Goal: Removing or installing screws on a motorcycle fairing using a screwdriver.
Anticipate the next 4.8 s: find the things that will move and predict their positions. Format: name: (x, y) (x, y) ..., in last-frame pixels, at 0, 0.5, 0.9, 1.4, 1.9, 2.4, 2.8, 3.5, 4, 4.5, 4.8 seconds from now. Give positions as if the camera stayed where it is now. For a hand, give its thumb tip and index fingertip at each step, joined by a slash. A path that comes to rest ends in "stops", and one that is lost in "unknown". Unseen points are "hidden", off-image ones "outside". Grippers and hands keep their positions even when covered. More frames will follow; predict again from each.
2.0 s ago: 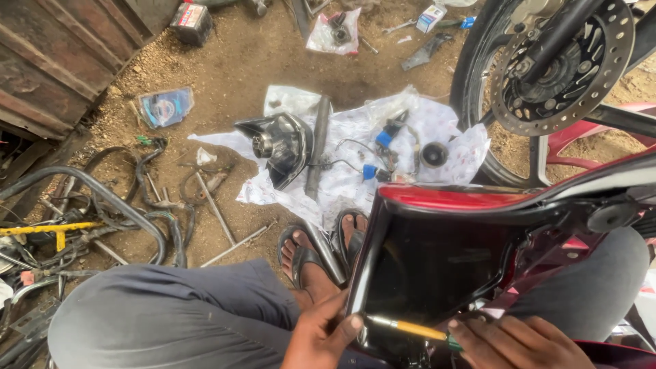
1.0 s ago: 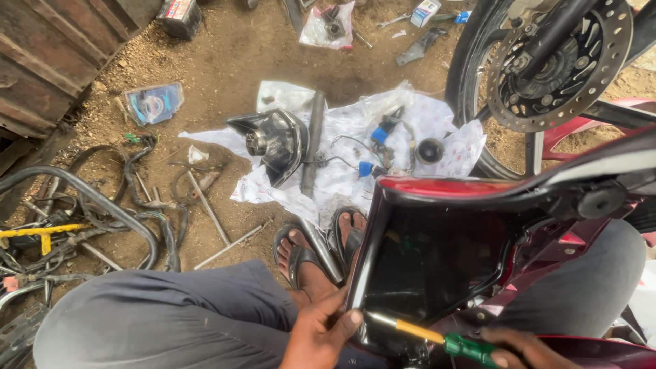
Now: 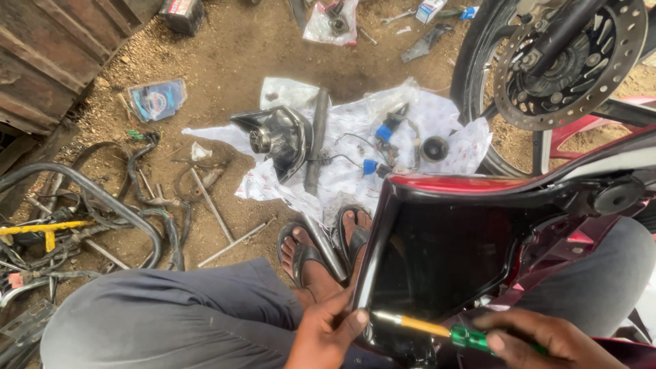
maroon motorcycle fairing with black visor: (488, 264) (483, 261) (488, 265) (487, 269) (480, 249) (485, 254) (485, 261) (490, 261) (484, 287) (494, 271) (492, 285)
screwdriver with green handle and yellow shaft: (445, 332) (439, 332) (441, 339) (442, 340) (436, 338) (431, 346) (432, 351) (438, 352) (440, 351) (445, 347) (438, 352)
left hand: (366, 316)/(366, 283) (362, 319)/(363, 289) (365, 320)/(366, 284) (364, 322)/(364, 288) (355, 306)/(364, 294) (364, 282)/(371, 279) (370, 297)/(355, 297) (374, 301)/(365, 293) (369, 330)/(373, 283) (374, 325)/(373, 285) (371, 337)/(369, 279)
right hand: (494, 342)/(489, 335) (502, 336)/(496, 323) (497, 328)/(485, 340) (493, 338)/(494, 328) (486, 340)/(478, 333) (479, 357)/(473, 342) (487, 352)/(478, 335) outside/(451, 341) (480, 361)/(453, 340) (469, 365)/(449, 337) (496, 368)/(467, 351)

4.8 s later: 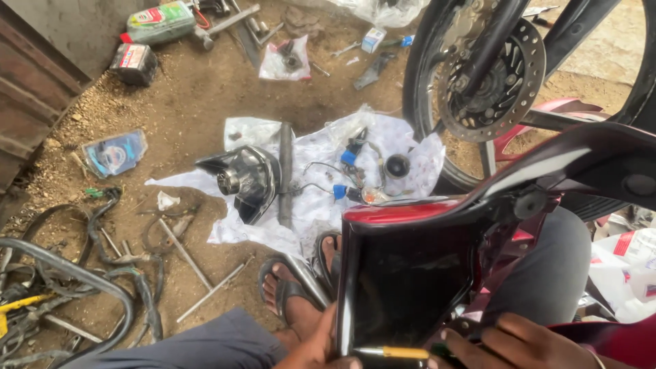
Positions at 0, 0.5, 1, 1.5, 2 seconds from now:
maroon motorcycle fairing with black visor: (463, 282) (467, 279) (472, 268) (497, 217) (520, 191)
screwdriver with green handle and yellow shaft: (423, 355) (428, 354) (432, 348) (441, 300) (478, 270)
left hand: (360, 351)/(352, 294) (365, 356)/(352, 292) (366, 349)/(355, 287) (361, 299)/(353, 256) (378, 291)/(367, 261)
right hand: (477, 361)/(448, 349) outside/(444, 348) (470, 365)/(444, 342) (490, 338)/(455, 297) (515, 301)/(489, 260)

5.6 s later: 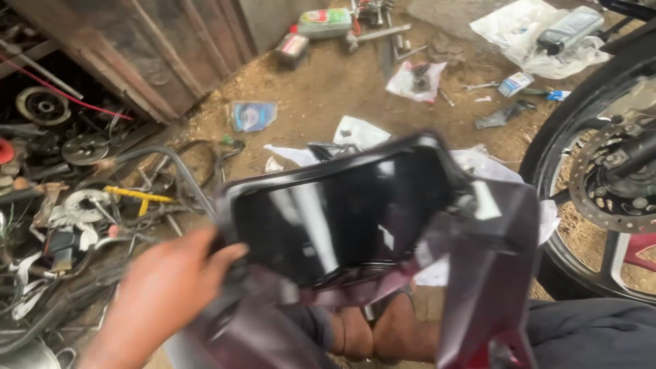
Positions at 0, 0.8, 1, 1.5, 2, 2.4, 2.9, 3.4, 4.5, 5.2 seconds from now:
maroon motorcycle fairing with black visor: (364, 266) (384, 293) (379, 297) (374, 288) (375, 281) (374, 281) (374, 284) (373, 285) (375, 284) (378, 277)
screwdriver with green handle and yellow shaft: hidden (380, 334) (349, 283) (321, 249) stops
left hand: (220, 258)/(195, 255) (297, 246)/(300, 210) (290, 248)/(292, 227) (291, 243)/(287, 229) (294, 241)/(290, 227) (294, 240)/(291, 228) (294, 241)/(292, 231) (294, 243)/(291, 232) (297, 249)/(291, 227) (296, 249)/(292, 221)
right hand: (501, 319)/(489, 285) (359, 351)/(355, 346) (325, 295)/(322, 288) (306, 255)/(305, 250) (304, 258)/(302, 254) (303, 258)/(302, 253) (301, 256)/(302, 253) (302, 256)/(300, 252) (301, 258)/(301, 257) (304, 253)/(302, 251)

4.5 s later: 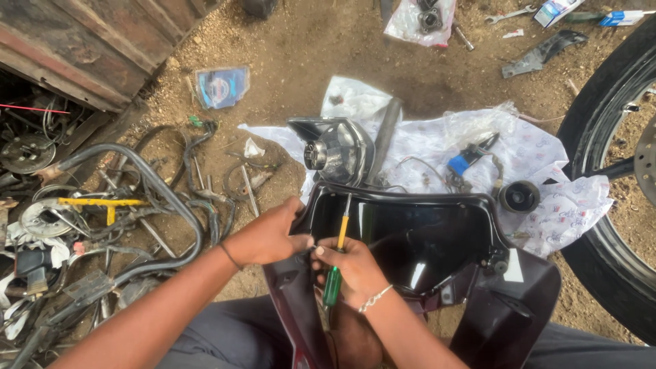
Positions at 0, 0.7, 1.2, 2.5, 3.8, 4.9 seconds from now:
maroon motorcycle fairing with black visor: (408, 287) (412, 278) (409, 282) (407, 301) (402, 292) (406, 286)
screwdriver with green handle and yellow shaft: (339, 248) (343, 245) (339, 244) (355, 274) (353, 290) (377, 207)
left hand: (310, 242)/(302, 213) (309, 243)/(304, 206) (305, 244)/(301, 209) (311, 263)/(291, 225) (310, 257)/(292, 217) (311, 257)/(295, 227)
right hand: (316, 252)/(316, 248) (320, 244)/(317, 241) (319, 243)/(317, 242) (346, 292)/(344, 256) (364, 314)/(353, 276) (386, 236)/(377, 203)

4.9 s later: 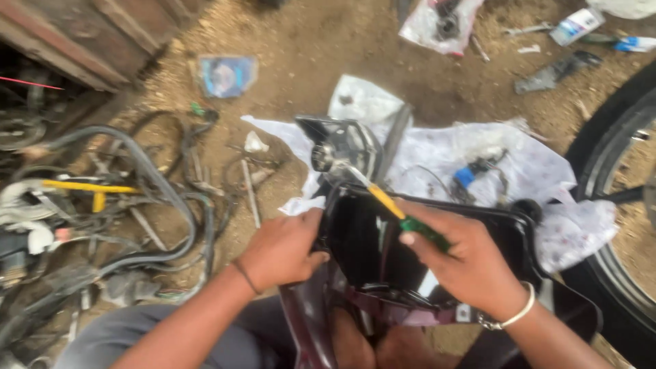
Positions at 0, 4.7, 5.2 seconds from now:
maroon motorcycle fairing with black visor: (420, 292) (301, 97) (432, 311)
left hand: (324, 256)/(308, 226) (146, 211)/(105, 166) (254, 217)/(199, 144)
right hand: (404, 241)/(396, 207) outside/(655, 254) unknown

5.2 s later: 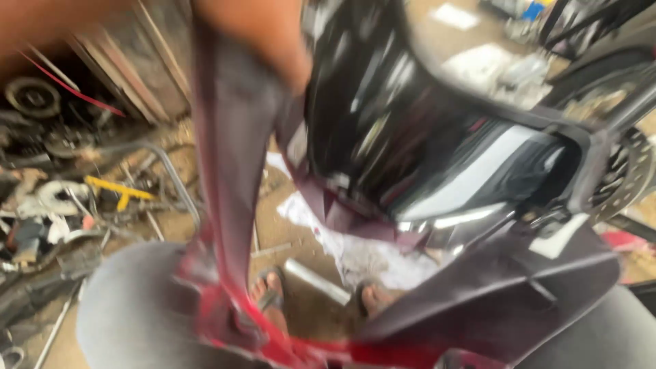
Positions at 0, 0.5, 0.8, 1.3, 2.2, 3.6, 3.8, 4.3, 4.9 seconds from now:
maroon motorcycle fairing with black visor: (395, 200) (511, 364) outside (446, 244) (416, 191) (417, 183) (421, 185) (421, 188) (406, 181)
screwdriver with green handle and yellow shaft: hidden hidden outside (335, 260) (343, 236) stops
small metal screw: hidden hidden outside (356, 312) (311, 233) (315, 221) (315, 222) (313, 225) (314, 235)
left hand: (291, 126)/(266, 77) (326, 280)/(294, 226) (307, 334)/(263, 269) (277, 283)/(246, 247) (308, 232)/(287, 216) (311, 204)/(309, 194) (310, 206)/(310, 199) (308, 208)/(309, 203) (308, 213)/(307, 204)

